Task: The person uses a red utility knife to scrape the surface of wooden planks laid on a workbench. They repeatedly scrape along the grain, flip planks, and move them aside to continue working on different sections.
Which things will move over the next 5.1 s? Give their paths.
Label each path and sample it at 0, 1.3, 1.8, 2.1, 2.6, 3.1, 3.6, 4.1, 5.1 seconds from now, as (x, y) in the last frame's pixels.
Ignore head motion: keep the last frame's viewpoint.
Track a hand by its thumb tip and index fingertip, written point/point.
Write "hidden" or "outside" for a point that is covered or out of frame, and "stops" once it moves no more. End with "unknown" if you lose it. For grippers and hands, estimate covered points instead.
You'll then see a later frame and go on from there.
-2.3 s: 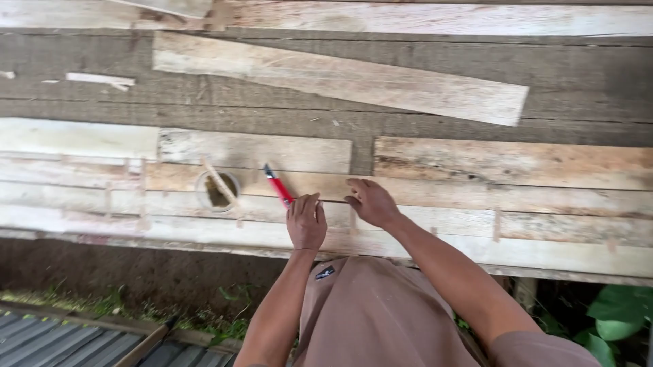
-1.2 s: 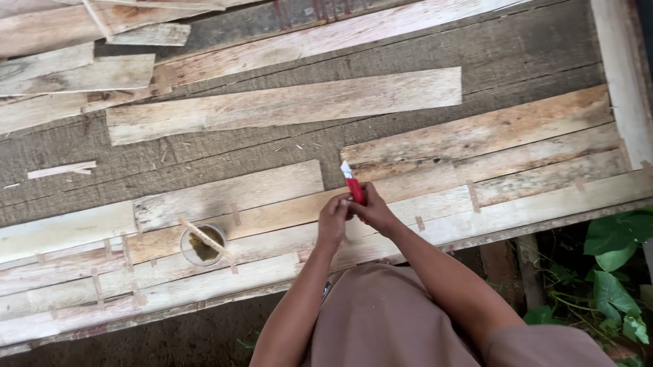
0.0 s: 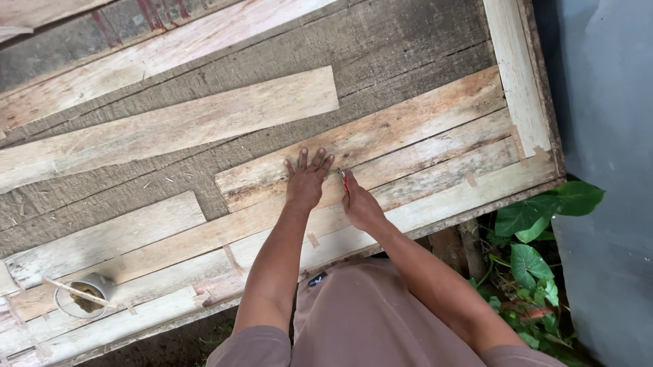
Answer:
right hand: (347, 195)/(348, 172) (342, 193)/(345, 172) (342, 191)/(344, 170) (343, 192)/(346, 171) (343, 191)/(351, 185) (345, 193)/(349, 189) stops

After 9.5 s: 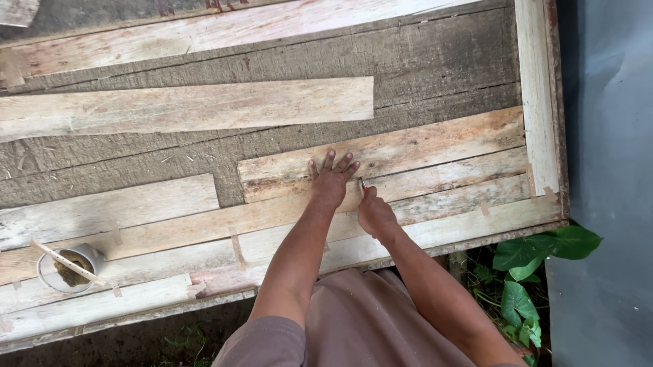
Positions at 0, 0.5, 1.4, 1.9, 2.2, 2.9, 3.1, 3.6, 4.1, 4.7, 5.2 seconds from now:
left hand: (336, 183)/(357, 165) (337, 182)/(357, 164) (334, 183)/(356, 164) (335, 182)/(357, 163) (334, 183)/(356, 164) (334, 182)/(356, 165) (337, 181)/(355, 166) (349, 186)/(358, 164) stops

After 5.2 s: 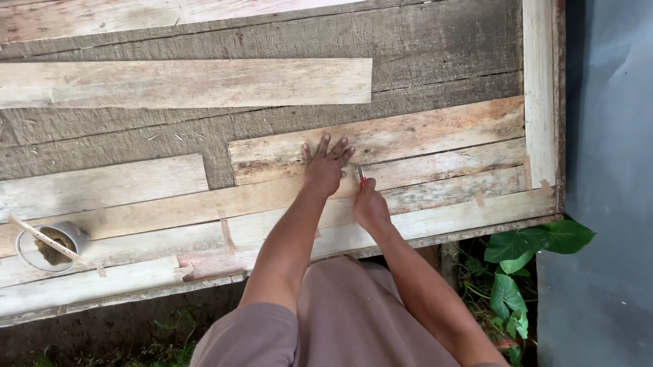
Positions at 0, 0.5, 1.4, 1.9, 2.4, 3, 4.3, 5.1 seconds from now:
red utility knife: (362, 179) (359, 170) (357, 173) (359, 180) (369, 199) (385, 186) (377, 117) (365, 73)
dark-stained orange wooden plank: (380, 142) (380, 142) (380, 142) (380, 142) (380, 142) (384, 140) (196, 121) (230, 117)
left hand: (343, 173)/(352, 150) (344, 173)/(353, 150) (344, 173)/(353, 150) (345, 173)/(354, 151) (346, 174)/(355, 151) (345, 140)/(341, 119) (256, 156)/(252, 159) (286, 155)/(289, 162)
right hand: (361, 194)/(363, 193) (358, 187)/(363, 185) (357, 191)/(362, 188) (361, 187)/(362, 194) (366, 197)/(364, 199) (377, 172)/(385, 173) (366, 132)/(375, 124) (365, 100)/(358, 53)

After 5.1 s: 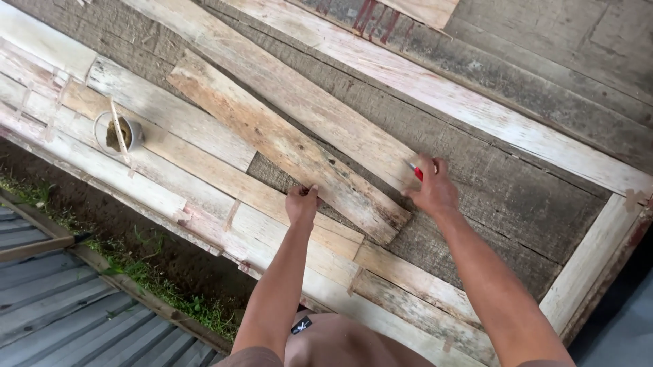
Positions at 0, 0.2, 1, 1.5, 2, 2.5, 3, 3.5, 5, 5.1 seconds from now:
red utility knife: (417, 172) (429, 170) (454, 197) (437, 243) (440, 240) (440, 232) (438, 237) stops
dark-stained orange wooden plank: (286, 146) (287, 146) (330, 157) stops
long pale wooden plank: (281, 89) (285, 91) (291, 101) (269, 141) (273, 131) stops
left hand: (315, 187)/(314, 193) (317, 188)/(312, 189) (303, 189)/(303, 190) (309, 187)/(282, 180) (331, 183)/(292, 161) (329, 180)/(304, 155) (335, 180)/(305, 149) (342, 183)/(313, 150) (360, 194)/(319, 154) (361, 195)/(319, 154)
right hand: (403, 192)/(423, 154) (421, 176)/(431, 167) (434, 191)/(442, 187) (420, 240)/(428, 237) (424, 237)/(432, 233) (429, 233)/(432, 225) (425, 236)/(430, 225) (421, 241)/(428, 229) (427, 241)/(440, 240) (428, 241)/(440, 242)

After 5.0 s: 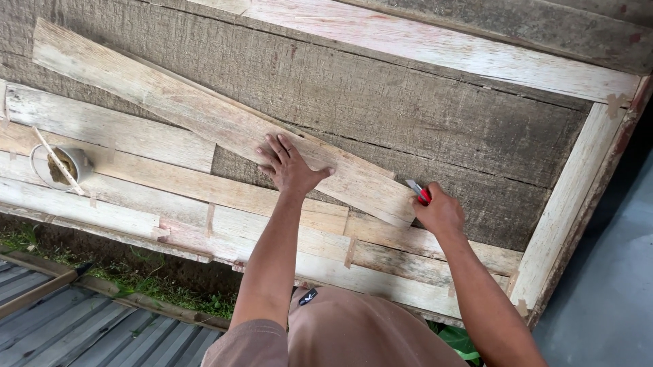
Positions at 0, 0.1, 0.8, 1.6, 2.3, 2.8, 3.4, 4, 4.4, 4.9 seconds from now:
red utility knife: (420, 194) (419, 195) (374, 165) (297, 133) (284, 131) (307, 139) (327, 149) (346, 156) (362, 164) (373, 169)
left hand: (333, 171)/(281, 137) (334, 171)/(280, 138) (334, 172)/(279, 136) (320, 168)/(278, 135) (315, 162)/(276, 132) (313, 170)/(278, 135) (325, 173)/(275, 135) (335, 168)/(276, 136) stops
right hand: (412, 201)/(426, 196) (413, 201)/(426, 199) (366, 171)/(374, 172) (302, 147)/(306, 142) (291, 141)/(298, 144) (315, 162)/(319, 151) (338, 160)/(341, 160) (358, 165)/(362, 168) (373, 173)/(376, 175) (385, 180)/(386, 183)

